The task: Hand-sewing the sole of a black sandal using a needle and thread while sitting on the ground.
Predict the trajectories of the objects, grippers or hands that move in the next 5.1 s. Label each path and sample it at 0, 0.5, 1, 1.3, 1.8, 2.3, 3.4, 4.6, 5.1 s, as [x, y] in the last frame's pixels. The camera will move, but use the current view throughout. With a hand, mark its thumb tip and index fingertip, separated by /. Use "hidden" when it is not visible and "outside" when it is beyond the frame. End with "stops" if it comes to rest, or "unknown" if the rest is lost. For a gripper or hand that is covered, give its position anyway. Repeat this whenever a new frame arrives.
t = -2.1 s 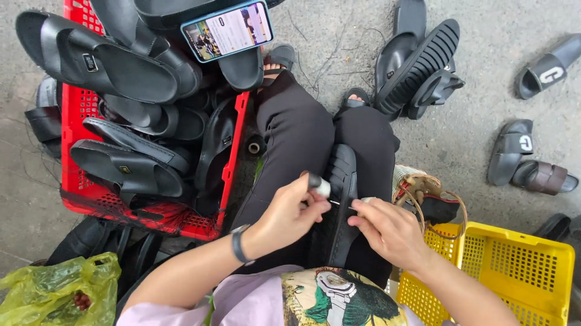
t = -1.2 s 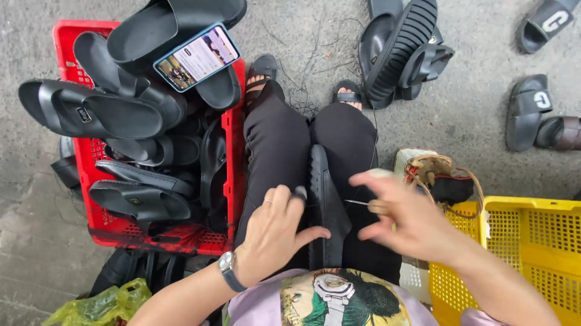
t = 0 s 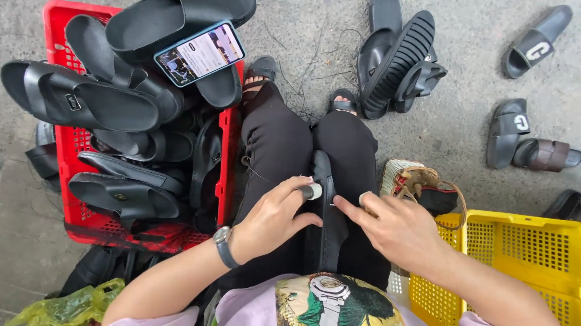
wooden-handled sewing awl: hidden hidden [360, 215] [341, 214] [341, 214] [349, 228] [379, 243] [334, 207] [341, 207]
left hand: [320, 221]/[310, 195] [316, 235]/[312, 226] [328, 231]/[316, 207] [319, 232]/[312, 216] [320, 225]/[318, 205] [332, 242]/[326, 246] [323, 171]/[334, 180] [324, 221]/[310, 204] [318, 217]/[315, 200]
right hand: [365, 215]/[337, 198] [353, 222]/[347, 204] [361, 224]/[341, 210] [352, 222]/[343, 207] [356, 225]/[347, 208] [375, 245]/[363, 233] [358, 238]/[350, 231] [347, 215]/[343, 202] [358, 220]/[347, 203]

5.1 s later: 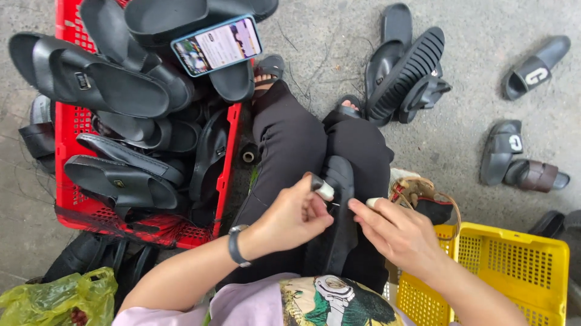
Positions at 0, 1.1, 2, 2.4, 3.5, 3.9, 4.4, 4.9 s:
black slide sandal with metal badge: [334, 219] [334, 206] [331, 220] [329, 218] [333, 220] [331, 217] [334, 219] [337, 216]
wooden-handled sewing awl: [349, 208] [356, 212] [374, 232] [367, 209] [350, 208] [344, 200] [347, 202] [354, 213]
left hand: [326, 217]/[325, 199] [339, 228]/[335, 225] [329, 139]/[337, 157] [277, 146]/[280, 131] [321, 210]/[326, 197] [319, 230]/[314, 219] [324, 207]/[319, 186] [336, 223]/[340, 223]
right hand: [365, 223]/[356, 205] [371, 216]/[362, 203] [358, 229]/[349, 222] [364, 218]/[346, 199] [354, 219]/[358, 202] [353, 215]/[353, 196] [358, 211]/[352, 193] [373, 227]/[361, 214]

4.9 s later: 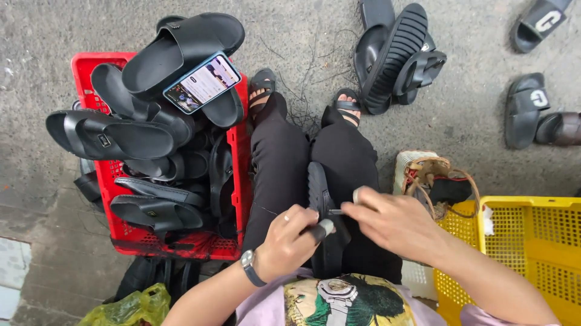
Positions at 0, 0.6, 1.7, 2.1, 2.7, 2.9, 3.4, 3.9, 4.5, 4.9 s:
wooden-handled sewing awl: [343, 212] [361, 234] [354, 200] [331, 202] [357, 203] [329, 202] [358, 203] [346, 221] [368, 223] [347, 199]
left hand: [323, 226]/[325, 226] [309, 211]/[313, 218] [320, 213]/[301, 200] [316, 229]/[300, 218] [320, 221]/[307, 198] [324, 224]/[308, 198] [318, 214]/[304, 200] [327, 225]/[317, 231] [298, 179]/[309, 181] [248, 126]/[249, 123]
right hand: [365, 222]/[349, 212] [357, 229]/[346, 218] [359, 204]/[328, 192] [347, 209]/[336, 196] [364, 210]/[331, 197] [351, 209]/[329, 198] [362, 210]/[340, 193] [373, 221]/[360, 210] [357, 225]/[343, 214] [354, 205]/[334, 192]

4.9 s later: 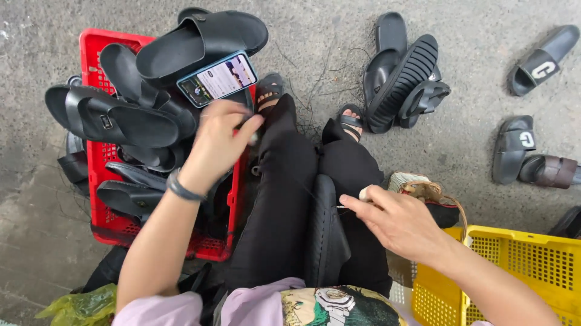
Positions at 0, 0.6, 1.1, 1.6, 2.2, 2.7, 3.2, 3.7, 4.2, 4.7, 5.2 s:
wooden-handled sewing awl: [354, 206] [348, 204] [329, 209] [333, 206] [350, 207] [351, 207] [363, 214] [373, 235] [351, 203] [357, 210] [328, 209]
left hand: [264, 120]/[264, 117] [323, 218]/[305, 201] [320, 225]/[315, 199] [312, 220]/[310, 204] [322, 226]/[315, 226] [335, 219]/[317, 231] [318, 224]/[307, 215] [330, 176]/[331, 194] [261, 121]/[256, 117] [317, 221]/[312, 192] [321, 225]/[310, 197]
right hand: [360, 213]/[342, 198] [368, 208]/[335, 198] [348, 217]/[335, 205] [348, 214]/[339, 198] [370, 219]/[353, 204] [366, 211]/[354, 201] [375, 221]/[363, 189] [358, 221]/[346, 220] [356, 206]/[335, 194] [361, 215]/[335, 198] [345, 216]/[336, 203]

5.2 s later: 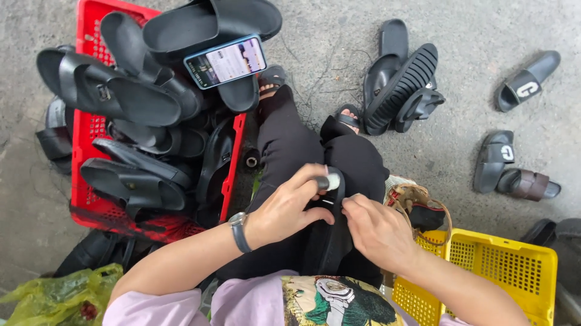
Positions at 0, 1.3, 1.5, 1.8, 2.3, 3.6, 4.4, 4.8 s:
black slide sandal with metal badge: [328, 226] [325, 215] [329, 217] [330, 217] [321, 210] [330, 227] [330, 218] [330, 218]
wooden-handled sewing awl: [338, 205] [356, 216] [359, 218] [364, 203] [340, 239] [357, 253] [357, 233] [356, 212]
red-handled thread snips: hidden hidden hidden hidden [408, 238] [364, 225] [372, 198] [378, 203]
left hand: [331, 220]/[324, 190] [331, 213]/[320, 201] [328, 217]/[322, 198] [323, 208]/[312, 199] [311, 196]/[301, 195] [347, 198]/[342, 197] [341, 183]/[342, 182] [314, 176]/[313, 158]
right hand: [353, 214]/[347, 200] [383, 237]/[355, 214] [353, 222]/[347, 214] [351, 207]/[347, 202] [345, 233]/[333, 234] [361, 237]/[364, 231] [340, 194]/[344, 178] [351, 197]/[351, 179]

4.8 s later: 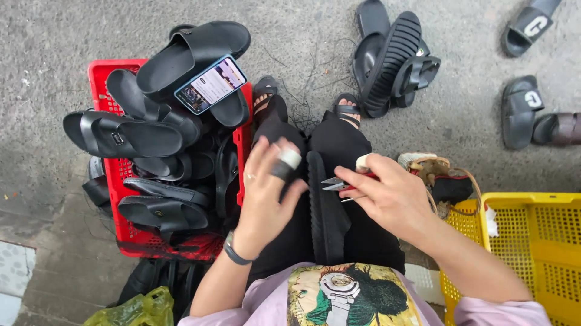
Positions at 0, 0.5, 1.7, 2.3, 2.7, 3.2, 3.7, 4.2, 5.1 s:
black slide sandal with metal badge: [327, 210] [332, 225] [259, 197] [117, 236] [155, 199] stops
wooden-handled sewing awl: [350, 199] [316, 203] hidden hidden [391, 242] [387, 181] [383, 123] [392, 142] [373, 218]
red-handled thread snips: [338, 184] hidden [410, 212] [408, 204] [401, 211] [387, 204] [408, 205] stops
black cross-strap sandal: [415, 78] [415, 78] [415, 78] [415, 78] [415, 78] [415, 78] [412, 66] [426, 69] [321, 192]
left hand: [298, 174]/[291, 157] [312, 199]/[293, 213] [245, 217]/[247, 190] [118, 251]/[122, 239] [200, 233]/[193, 221] [247, 183]/[245, 175] [280, 173]/[280, 168] [287, 175]/[281, 162] [342, 232]/[313, 187]
right hand: [342, 186]/[337, 169] [333, 172]/[328, 173] [407, 215]/[410, 206] [407, 205]/[409, 198] [398, 226]/[399, 215] [382, 217]/[385, 212] [388, 100]/[384, 102] [410, 113]/[402, 111] [354, 218]/[357, 181]

